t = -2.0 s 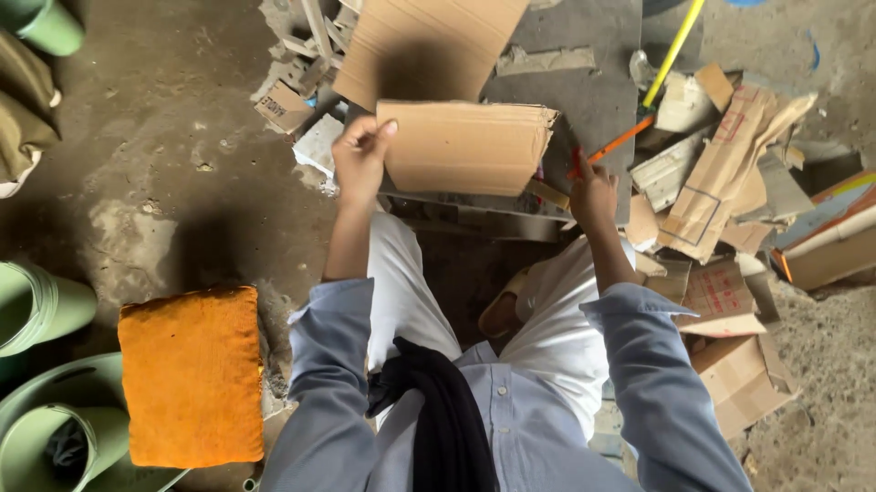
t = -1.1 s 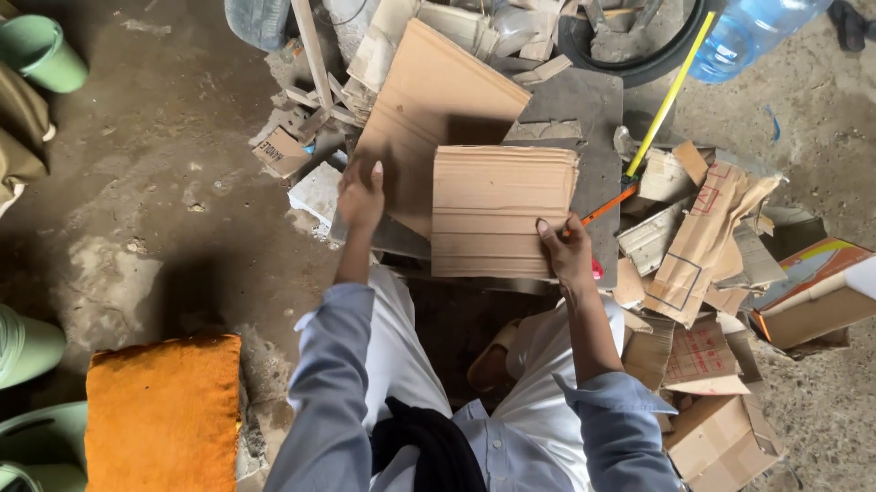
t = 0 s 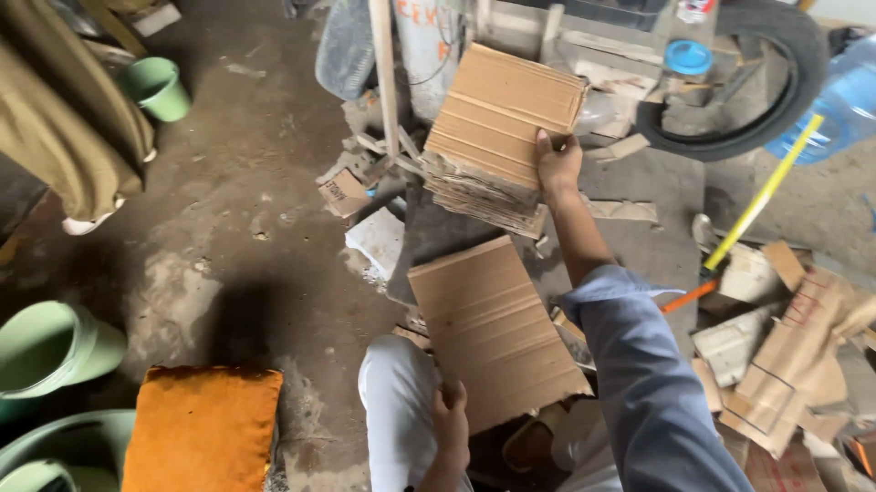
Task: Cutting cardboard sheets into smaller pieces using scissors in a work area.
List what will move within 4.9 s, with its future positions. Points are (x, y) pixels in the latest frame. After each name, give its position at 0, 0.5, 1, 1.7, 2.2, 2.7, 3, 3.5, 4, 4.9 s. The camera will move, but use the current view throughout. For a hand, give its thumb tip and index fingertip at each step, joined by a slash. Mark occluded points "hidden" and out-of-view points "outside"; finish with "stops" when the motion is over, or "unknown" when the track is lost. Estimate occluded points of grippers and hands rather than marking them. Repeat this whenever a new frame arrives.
folded square cardboard piece: (504, 116) (493, 149) (493, 149) (493, 149) (493, 149) (493, 149) (493, 149) hidden hidden hidden
large creased cardboard sheet: (495, 332) (493, 326) (487, 325) (499, 329) (479, 317) (499, 277) (524, 271) (510, 282) (503, 276) (504, 283)
red-handled knife: (653, 347) (653, 347) (653, 347) (653, 347) (653, 347) (648, 325) (690, 352) (618, 410) (566, 396) (555, 369)
narrow cardboard strip: (569, 328) (569, 328) (569, 328) (569, 328) (589, 321) (607, 292) stops
left hand: (458, 383)/(457, 381) (469, 369)/(464, 368) (562, 339)/(548, 309) (467, 339)/(429, 326) (439, 343)/(429, 342) (438, 315)/(432, 310) (464, 267)/(462, 262) (500, 261)/(499, 253) (515, 256)/(501, 259) (519, 262)/(503, 265)
right hand: (542, 129)/(550, 137) (572, 173)/(597, 167) (664, 358)/(640, 308) (629, 356)/(628, 343) (604, 347)/(621, 338) (636, 329)/(663, 327) (661, 348)/(679, 343) (595, 374)/(597, 348) (563, 350)/(560, 325) (556, 308)/(544, 284)

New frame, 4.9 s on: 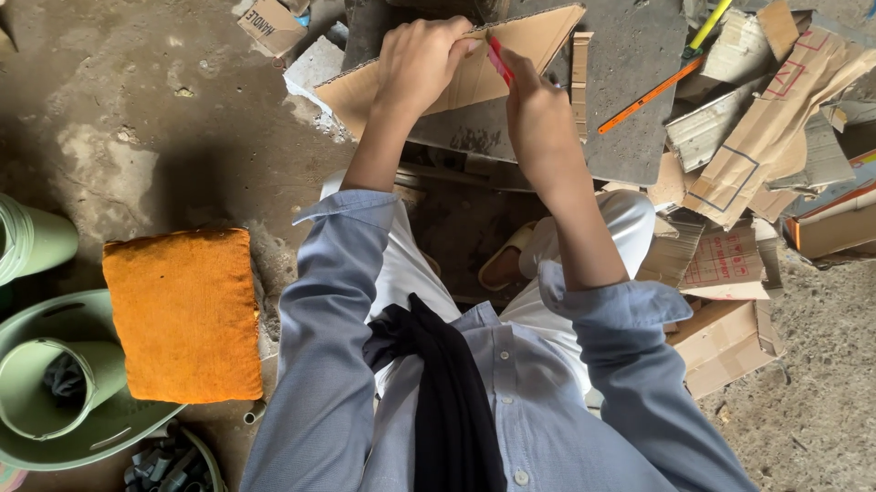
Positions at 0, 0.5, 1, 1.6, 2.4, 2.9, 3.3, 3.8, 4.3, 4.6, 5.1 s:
large creased cardboard sheet: (458, 74) (458, 69) (458, 73) (455, 70) (455, 70) (456, 64) (458, 66) (454, 65) (462, 59) (455, 57) (456, 54)
red-handled knife: (498, 60) (499, 85) (493, 61) (481, 76) (489, 83) (478, 78) (479, 86) (479, 78) (478, 64) (471, 81) (473, 103)
right hand: (517, 81)/(502, 49) (528, 117)/(510, 79) (522, 88)/(507, 56) (509, 111)/(495, 76) (529, 115)/(502, 77) (513, 109)/(493, 77) (510, 96)/(491, 81) (512, 108)/(501, 87) (503, 102)/(494, 86) (496, 115)/(485, 100) (492, 151)/(484, 121)

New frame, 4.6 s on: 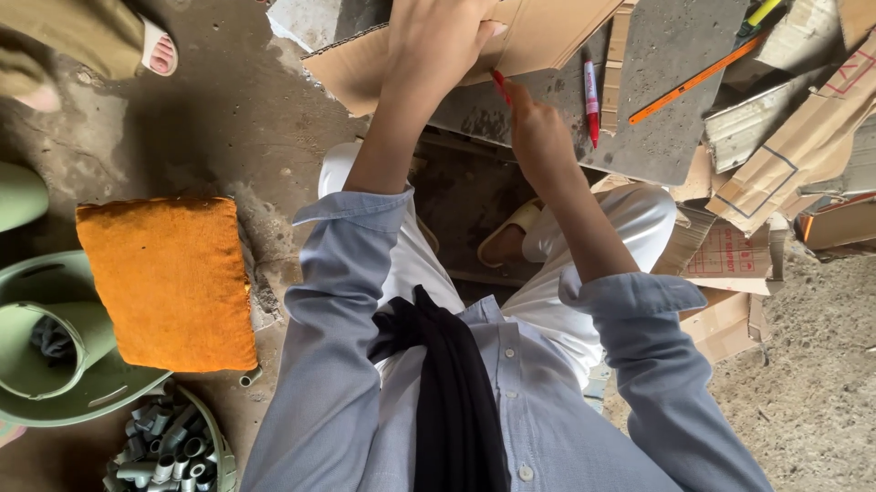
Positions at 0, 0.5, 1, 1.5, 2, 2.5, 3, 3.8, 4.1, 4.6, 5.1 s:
large creased cardboard sheet: (479, 38) (481, 37) (488, 45) (517, 15) (526, 110) (489, 97) (495, 96) (496, 81) stops
red-handled knife: (501, 86) (496, 100) (494, 101) (526, 119) (721, 74) (672, 46) (650, 145) (623, 162) (620, 157) (619, 147) (620, 91)
left hand: (498, 24)/(472, 19) (498, 27)/(472, 20) (495, 20)/(458, 10) outside (466, 59)/(461, 47) (548, 108)/(562, 60) (573, 102)/(554, 92) (581, 69)/(544, 69) (580, 69)/(544, 67) (581, 69)/(548, 70) (583, 64)/(563, 56)
right hand: (519, 107)/(508, 88) (509, 140)/(503, 106) (516, 154)/(503, 105) (532, 142)/(531, 121) (658, 88)/(671, 83) (594, 73)/(608, 69) (630, 180)/(647, 153) (615, 206)/(634, 166) (613, 202)/(631, 165) (617, 192)/(632, 147) (631, 139)/(629, 72)

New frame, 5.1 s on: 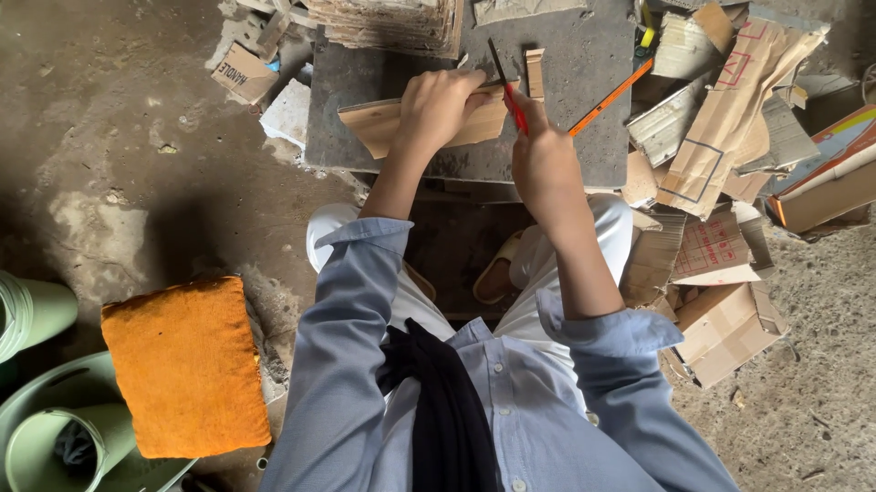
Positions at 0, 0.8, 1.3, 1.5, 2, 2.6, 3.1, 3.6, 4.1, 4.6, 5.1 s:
red-handled knife: (512, 104) (520, 136) (516, 124) (513, 119) (509, 134) (510, 125) (516, 135) (516, 138) (515, 142) (509, 138) (509, 155)
left hand: (490, 95)/(473, 93) (495, 96)/(475, 90) (497, 93)/(472, 95) (497, 97)/(474, 95) (474, 127)/(481, 101) (480, 110)/(456, 109) (481, 118)/(459, 121) (484, 114)/(460, 110) (486, 117)/(462, 120) (476, 112)/(462, 119) (482, 122)/(463, 124)
right hand: (533, 138)/(513, 89) (535, 175)/(523, 130) (535, 161)/(519, 116) (532, 158)/(517, 110) (513, 157)/(503, 121) (526, 160)/(513, 109) (530, 164)/(516, 123) (530, 169)/(520, 126) (532, 175)/(520, 131) (526, 167)/(513, 125) (531, 185)/(511, 143)

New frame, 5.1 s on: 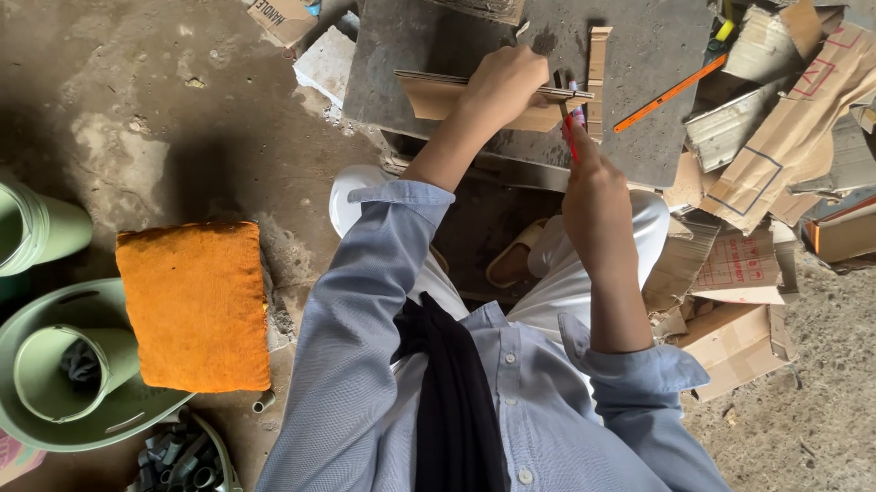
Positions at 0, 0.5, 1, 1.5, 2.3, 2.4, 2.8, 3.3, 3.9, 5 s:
large creased cardboard sheet: (482, 102) (483, 101) (485, 102) (485, 100) (478, 110) (477, 111) (478, 119) stops
red-handled knife: (569, 134) (572, 128) (564, 115) (556, 126) (566, 142) (562, 132) (558, 119) (562, 135) (565, 139) (552, 129)
left hand: (537, 96)/(518, 95) (546, 98)/(525, 93) (545, 95)/(520, 89) (543, 92)/(520, 87) (520, 83)/(527, 93) (525, 86)/(528, 99) (518, 97)/(530, 106) (539, 91)/(537, 101) (525, 99)/(529, 110) (523, 103)/(533, 104)
right hand: (586, 170)/(575, 121) (588, 166)/(579, 123) (580, 162)/(571, 108) (568, 170)/(564, 117) (570, 172)/(571, 134) (569, 161)/(570, 123) (576, 165)/(564, 109) (568, 164)/(567, 126) (580, 165)/(572, 128) (579, 173)/(555, 116)

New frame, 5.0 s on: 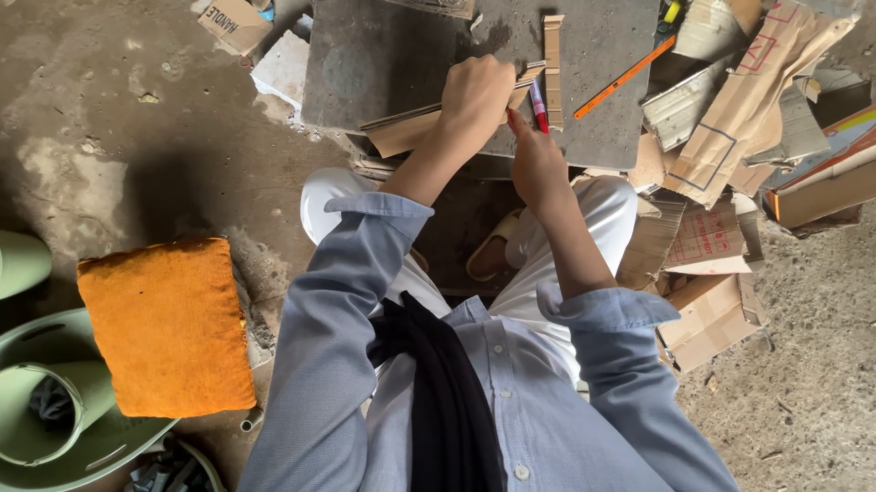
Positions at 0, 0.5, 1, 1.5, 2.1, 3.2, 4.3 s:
large creased cardboard sheet: (445, 120) (446, 118) (442, 75) (448, 96) outside stops
red-handled knife: (513, 120) (507, 137) (531, 131) (551, 102) hidden (546, 98) (487, 67)
narrow cardboard strip: (553, 72) (553, 72) (553, 72) (553, 72) (553, 72) (553, 72) outside
narrow cardboard strip: hidden hidden (560, 136) (590, 72) (590, 72) (590, 72) outside
left hand: (483, 96)/(493, 97) (482, 90)/(491, 97) (431, 15)/(414, 19) (397, 22)/(371, 48) outside (503, 185)/(517, 182) (449, 158)/(464, 163)
right hand: (543, 163)/(515, 108) (521, 176)/(507, 129) (540, 143)/(525, 113) (576, 69)/(538, 72) outside (551, 130)/(565, 128) (578, 21)/outside

